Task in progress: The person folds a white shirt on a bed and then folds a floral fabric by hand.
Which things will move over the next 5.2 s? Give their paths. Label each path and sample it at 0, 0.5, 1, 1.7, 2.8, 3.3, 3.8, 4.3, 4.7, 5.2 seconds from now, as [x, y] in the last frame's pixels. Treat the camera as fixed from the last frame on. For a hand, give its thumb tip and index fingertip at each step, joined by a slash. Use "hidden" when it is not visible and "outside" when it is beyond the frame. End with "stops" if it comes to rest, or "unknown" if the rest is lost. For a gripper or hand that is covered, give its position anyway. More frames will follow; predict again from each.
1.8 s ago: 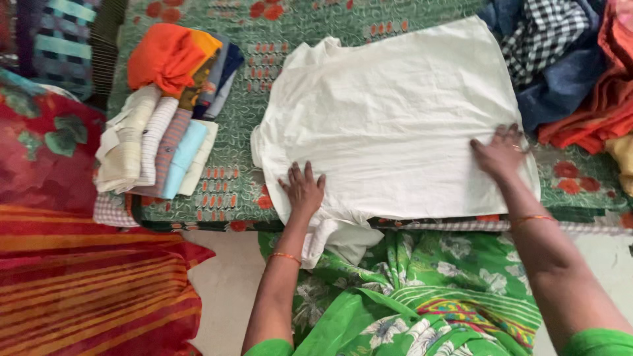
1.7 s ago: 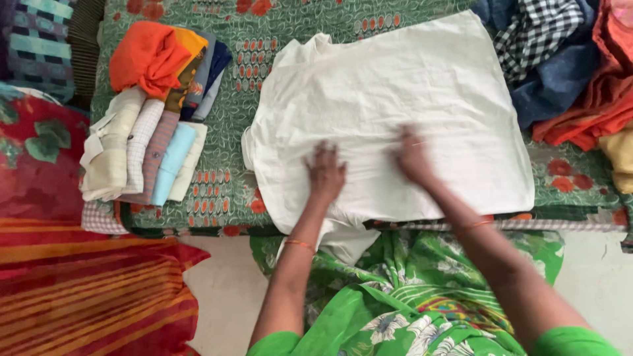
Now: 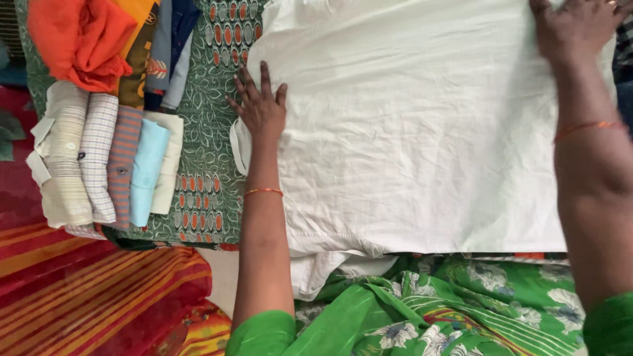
white collared shirt: [415, 119] [423, 135] [436, 143] [437, 152] [439, 146] [436, 102] [425, 108] [429, 84] [433, 92] [434, 101]
left hand: [286, 84]/[264, 62] [312, 170]/[296, 143] [377, 217]/[364, 185] [308, 257]/[305, 232] [275, 209]/[282, 202] [267, 152]/[264, 143] [285, 169]/[275, 147] [284, 160]/[261, 139] [282, 160]/[271, 153] [273, 148]/[264, 148]
right hand: [527, 9]/[558, 2] [493, 145]/[520, 113] [427, 208]/[430, 180] [594, 229]/outside outside [589, 121]/[615, 99] [356, 225]/[366, 217] [517, 115]/[524, 93] [545, 122]/[579, 98] [625, 80]/outside

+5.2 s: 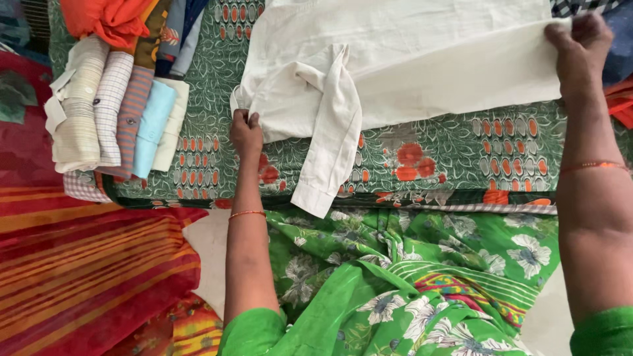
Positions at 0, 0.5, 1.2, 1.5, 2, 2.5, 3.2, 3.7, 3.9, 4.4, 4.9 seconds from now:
white collared shirt: [398, 61] [396, 60] [397, 60] [395, 58] [395, 61] [401, 56] [397, 70] [393, 80] [398, 76] [396, 62] [391, 76]
left hand: [257, 115]/[249, 115] [265, 124]/[251, 122] [256, 125]/[255, 128] [258, 122]/[256, 124] [254, 124]/[249, 123] [249, 122]/[248, 123] [270, 150]/[258, 141] [273, 147]/[258, 138] [266, 143]/[254, 139] [281, 140]/[281, 133] [277, 148]/[274, 141]
right hand: [548, 35]/[555, 34] [545, 80]/[561, 73] [514, 81]/[549, 58] [533, 80]/[550, 71] [555, 68]/[563, 68] [562, 81]/[572, 84] [400, 122]/[413, 120] [385, 97]/[371, 76] [476, 102]/[465, 66] [505, 116]/[509, 97] [561, 80]/[561, 73]

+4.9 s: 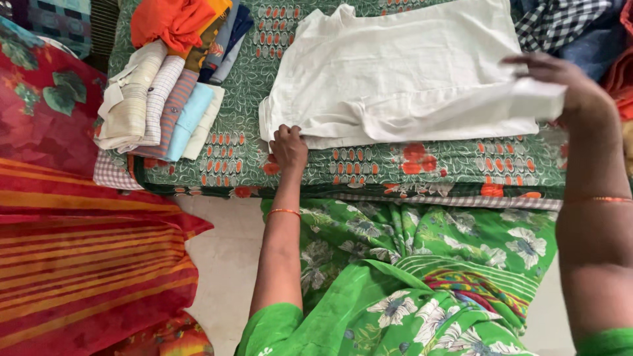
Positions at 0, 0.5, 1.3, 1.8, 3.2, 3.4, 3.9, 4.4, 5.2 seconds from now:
white collared shirt: [398, 77] [401, 79] [403, 79] [400, 79] [400, 92] [403, 107] [408, 112] [412, 124] [409, 110]
left hand: [299, 138]/[298, 133] [300, 140]/[297, 128] [302, 137]/[296, 132] [359, 123]/[358, 113] [296, 150]/[313, 138] [295, 161]/[311, 148] [345, 120]/[342, 104] [342, 109]/[334, 89] [308, 49]/[302, 49]
right hand: [528, 79]/[528, 77] [498, 123]/[514, 118] [530, 86]/[529, 73] [408, 126]/[413, 126] [507, 139]/[492, 128] [522, 165]/[498, 147] [413, 122]/[412, 100] [428, 102]/[440, 83] [498, 43]/[495, 39]

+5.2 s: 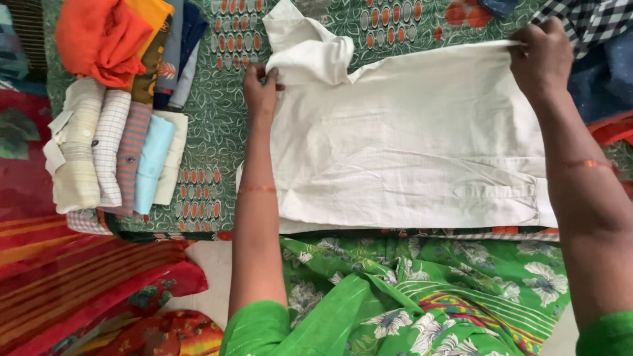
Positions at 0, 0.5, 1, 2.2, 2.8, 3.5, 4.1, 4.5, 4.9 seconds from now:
white collared shirt: [408, 143] [409, 165] [415, 173] [408, 171] [403, 169] [403, 185] [403, 167] stops
left hand: [277, 73]/[269, 72] [288, 160]/[279, 157] [307, 162]/[287, 161] [310, 176]/[299, 156] [312, 182]/[311, 160] [316, 183]/[313, 172] [284, 154]/[288, 143] [295, 143]/[287, 122] [356, 167]/[341, 140]
right hand: [520, 51]/[516, 46] [511, 148]/[504, 133] [329, 97]/[329, 71] [397, 184]/[410, 141] [392, 170]/[410, 128] [357, 199]/[359, 174] [495, 139]/[510, 136] [502, 137]/[543, 124] [430, 150]/[436, 123]

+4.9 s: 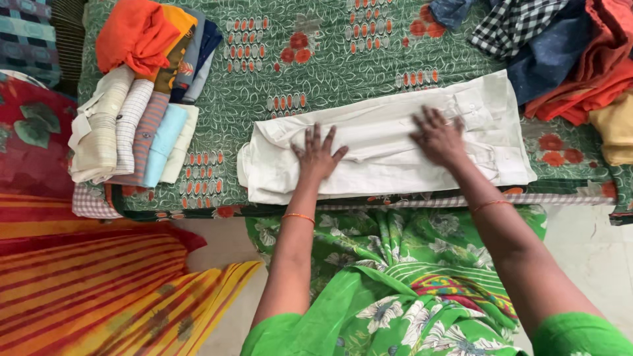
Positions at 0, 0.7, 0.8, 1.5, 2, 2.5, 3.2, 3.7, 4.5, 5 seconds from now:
white collared shirt: [388, 144] [382, 144] [381, 144] [384, 143] [313, 155] [317, 146] [397, 25] [404, 97] [402, 123] [403, 128]
left hand: [348, 147]/[335, 126] [343, 148]/[328, 126] [343, 148]/[327, 127] [328, 149]/[320, 132] [240, 139]/[254, 138] [257, 150]/[244, 130] [339, 146]/[329, 122] [355, 159]/[364, 140] [351, 95]/[340, 86] [361, 88]/[354, 83]
right hand: [412, 132]/[417, 111] [498, 111]/[509, 116] [500, 114]/[508, 118] [474, 109]/[494, 98] [289, 145]/[289, 114] [361, 140]/[382, 128] [388, 62]/[384, 57] [411, 170]/[410, 150] [430, 100]/[436, 79] [445, 107]/[457, 81]

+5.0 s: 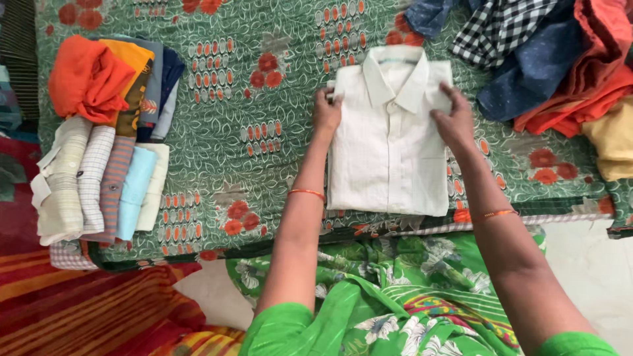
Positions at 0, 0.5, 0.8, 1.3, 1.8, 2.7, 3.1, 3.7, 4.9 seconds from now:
white collared shirt: [390, 136] [390, 136] [391, 131] [393, 152] [393, 149] [395, 147] [397, 146] [392, 137] [396, 145]
left hand: [342, 96]/[334, 90] [336, 115]/[326, 107] [356, 159]/[326, 149] [360, 187]/[340, 160] [349, 117]/[335, 103] [337, 96]/[326, 83] [351, 130]/[325, 111] [344, 156]/[326, 136] [408, 207]/[404, 170]
right hand: [433, 113]/[443, 84] [431, 116]/[449, 92] [423, 137]/[460, 115] [440, 176]/[461, 146] [414, 177]/[423, 155] [435, 143]/[437, 125] [433, 131]/[437, 108] [435, 145]/[449, 126] [406, 121]/[420, 91]

